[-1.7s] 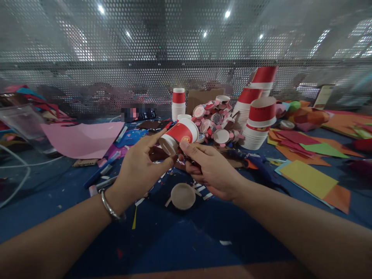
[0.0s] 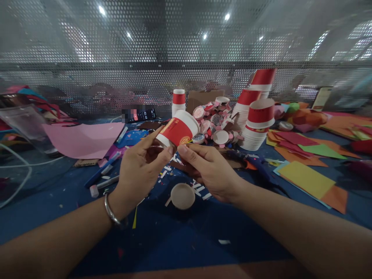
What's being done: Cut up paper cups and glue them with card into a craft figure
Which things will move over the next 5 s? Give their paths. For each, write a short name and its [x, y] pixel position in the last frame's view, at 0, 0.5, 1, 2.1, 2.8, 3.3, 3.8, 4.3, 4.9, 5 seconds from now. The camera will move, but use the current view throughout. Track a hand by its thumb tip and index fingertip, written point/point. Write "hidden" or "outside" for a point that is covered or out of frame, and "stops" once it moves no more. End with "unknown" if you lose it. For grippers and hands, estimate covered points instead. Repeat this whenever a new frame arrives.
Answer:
right hand: [177, 146]/[188, 165] [178, 145]/[187, 165] [177, 145]/[191, 166] [177, 143]/[187, 164] [175, 146]/[188, 166] [176, 142]/[185, 163] [171, 141]/[173, 160] [172, 139]/[177, 159] [172, 142]/[181, 163] [173, 142]/[181, 164]

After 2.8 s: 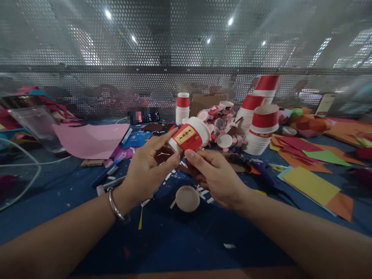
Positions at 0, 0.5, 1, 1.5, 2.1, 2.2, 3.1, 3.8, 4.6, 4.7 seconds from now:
red and white paper cup: [189, 136] [187, 135] [182, 133] [185, 137] [185, 137] [185, 137] [186, 133] stops
left hand: [183, 152]/[182, 130] [182, 150]/[179, 129] [175, 142]/[173, 133] [179, 148]/[174, 135] [179, 147]/[176, 135] [179, 147]/[175, 135] [175, 137]/[177, 130] [180, 144]/[176, 132] [175, 138]/[179, 134] [176, 139]/[177, 133]
right hand: [184, 149]/[195, 169] [184, 145]/[192, 166] [180, 144]/[180, 163] [180, 142]/[183, 162] [181, 145]/[188, 165] [181, 145]/[188, 166] [183, 143]/[190, 165] [183, 148]/[190, 169] [182, 145]/[185, 164] [183, 146]/[186, 165]

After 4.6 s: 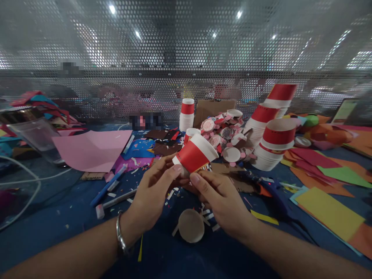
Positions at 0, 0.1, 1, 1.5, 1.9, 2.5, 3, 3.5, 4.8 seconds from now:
red and white paper cup: [195, 154] [194, 154] [192, 156] [192, 157] [185, 151] [194, 156] [195, 155] [193, 155] [196, 157]
left hand: [181, 164]/[185, 156] [182, 164]/[183, 154] [186, 173]/[179, 158] [182, 177]/[180, 155] [180, 168]/[171, 150] [187, 177]/[177, 159] [185, 170]/[182, 157] [186, 172]/[180, 157] [188, 176]/[181, 158]
right hand: [189, 173]/[192, 192] [189, 174]/[192, 193] [190, 175]/[195, 195] [190, 175]/[200, 196] [190, 175]/[201, 195] [192, 173]/[202, 194] [191, 174]/[202, 196] [190, 174]/[200, 195] [191, 176]/[197, 195]

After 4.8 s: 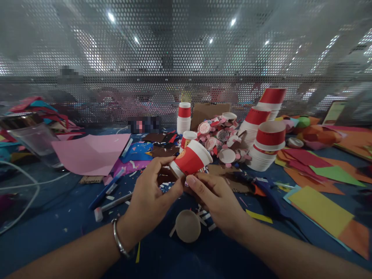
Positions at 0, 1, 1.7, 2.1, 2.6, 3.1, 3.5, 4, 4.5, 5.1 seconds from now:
red and white paper cup: [191, 159] [190, 158] [191, 158] [191, 158] [186, 153] [191, 158] stops
left hand: [184, 177]/[178, 160] [182, 170]/[181, 159] [182, 171]/[179, 161] [182, 172]/[178, 161] [182, 173]/[172, 156] [184, 178]/[176, 161] [184, 179]/[175, 162] [181, 168]/[183, 161] [179, 170]/[177, 152] [181, 170]/[183, 158]
right hand: [187, 177]/[193, 196] [186, 174]/[195, 194] [186, 178]/[189, 197] [187, 178]/[187, 197] [186, 175]/[193, 196] [187, 176]/[192, 195] [188, 174]/[189, 193] [187, 174]/[182, 186] [185, 178]/[189, 198] [186, 176]/[190, 195]

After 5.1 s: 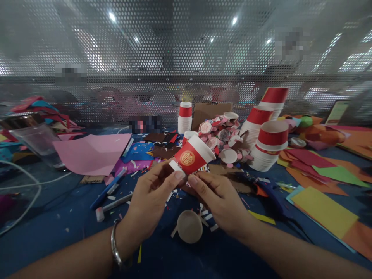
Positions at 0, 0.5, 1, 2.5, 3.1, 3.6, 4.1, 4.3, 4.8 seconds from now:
red and white paper cup: [192, 156] [196, 156] [196, 156] [191, 156] [192, 157] [192, 159] [191, 164] [189, 163] [188, 160]
small metal scissors: [187, 182] [188, 181] [186, 182] [185, 178] stops
left hand: [182, 170]/[185, 158] [187, 179]/[179, 158] [183, 174]/[179, 157] [183, 171]/[181, 160] [183, 172]/[180, 159] [185, 173]/[185, 162] [183, 175]/[179, 158] [185, 178]/[181, 159] [187, 180]/[183, 164]
right hand: [188, 176]/[192, 196] [188, 176]/[190, 194] [186, 178]/[185, 191] [187, 179]/[198, 197] [188, 180]/[200, 198] [188, 178]/[198, 196] [187, 178]/[199, 196] [187, 180]/[197, 197] [187, 180]/[194, 196]

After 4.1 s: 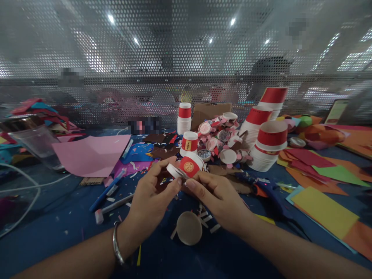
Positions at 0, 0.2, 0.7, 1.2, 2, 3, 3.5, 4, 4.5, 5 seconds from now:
white paper cup base: [175, 172] [176, 173] [176, 174] [178, 175] [186, 185] [183, 181] [177, 174] stops
small metal scissors: [184, 176] [183, 177] [185, 177] [190, 181] [195, 174] [197, 169] [189, 181] [185, 182] [186, 183] [186, 187]
left hand: [182, 176]/[178, 159] [184, 179]/[180, 160] [186, 181]/[182, 165] [187, 181]/[183, 165] [192, 193]/[188, 168] [193, 192]/[186, 166] [186, 186]/[184, 161] [183, 186]/[182, 161] stops
right hand: [186, 180]/[198, 197] [185, 181]/[196, 198] [186, 181]/[193, 197] [190, 177]/[202, 196] [187, 178]/[192, 182] [192, 179]/[195, 178] [190, 185]/[190, 184] [186, 189]/[191, 190] [186, 189]/[192, 196] [187, 191]/[194, 198]

